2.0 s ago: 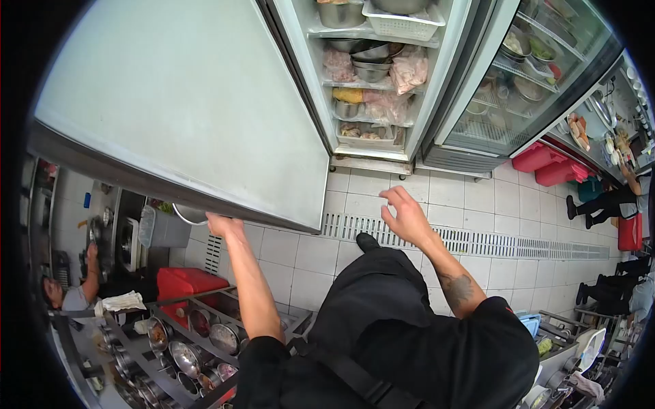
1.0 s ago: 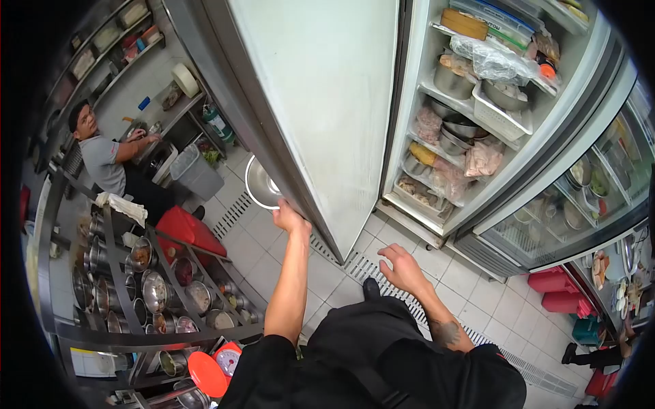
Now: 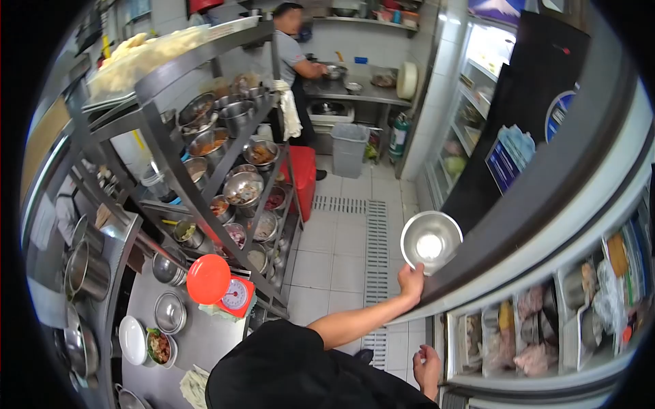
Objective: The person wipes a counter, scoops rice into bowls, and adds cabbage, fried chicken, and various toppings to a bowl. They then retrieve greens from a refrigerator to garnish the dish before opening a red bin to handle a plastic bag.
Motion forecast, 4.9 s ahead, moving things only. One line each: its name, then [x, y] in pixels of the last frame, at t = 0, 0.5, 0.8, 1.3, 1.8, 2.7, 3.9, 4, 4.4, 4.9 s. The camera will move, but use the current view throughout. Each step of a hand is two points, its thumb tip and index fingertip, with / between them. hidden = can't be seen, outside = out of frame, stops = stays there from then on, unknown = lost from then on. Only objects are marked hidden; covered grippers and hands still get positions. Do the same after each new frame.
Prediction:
upright freezer door: [542, 220] [547, 289] [550, 285] hidden hidden [289, 128] stops
small steel bowl: [431, 241] [465, 306] [474, 322] [416, 219] [390, 142] [379, 88] hidden hidden hidden hidden
red cooler lid: [301, 164] [301, 164] [301, 164] [301, 164] [301, 164] [301, 164] [301, 164] [301, 164] [276, 171] [276, 170]
left hand: [421, 262]/[421, 264] [446, 318]/[445, 320] [454, 317]/[444, 320] [402, 225]/[400, 229] [375, 138]/[374, 142] [403, 197]/[406, 201] [333, 160]/[335, 161] [332, 159]/[333, 160] [299, 192]/[300, 194] [299, 190]/[302, 191]
right hand: [417, 355]/[423, 347] [443, 366]/[458, 368] [463, 389]/[461, 394] [435, 231]/[431, 235] [397, 155]/[396, 158] [380, 95]/[378, 99] [294, 148]/[297, 151] [295, 148]/[298, 152] [297, 149]/[297, 145] [297, 149]/[296, 144]

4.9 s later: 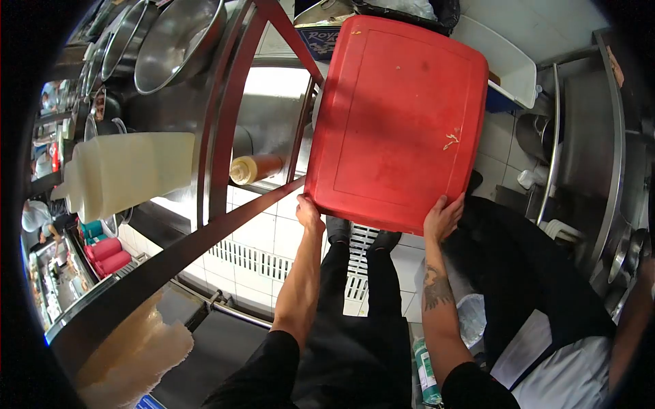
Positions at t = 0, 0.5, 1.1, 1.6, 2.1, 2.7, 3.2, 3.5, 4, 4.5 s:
red cooler lid: [397, 125] [395, 125] [521, 131] [537, 139] [550, 140] [550, 160] [572, 168] [583, 194] [576, 194] [416, 149]
large translucent plastic bag: hidden hidden [395, 90] [399, 126] [398, 124] [394, 129] stops
left hand: [298, 194]/[309, 197] [299, 217]/[313, 215] [433, 268]/[437, 254] [405, 195]/[398, 194] [408, 175]/[396, 143] [431, 134]/[431, 138] [348, 216]/[357, 192] outside outside [212, 370]/[211, 366]
right hand: [445, 197]/[465, 193] [451, 202]/[465, 189] [501, 234]/[561, 187] [546, 243]/[589, 215] [556, 251]/[588, 217] [560, 258]/[591, 214] [559, 258]/[599, 214] [558, 258]/[602, 219] [539, 237]/[588, 203] [352, 207]/[405, 148]

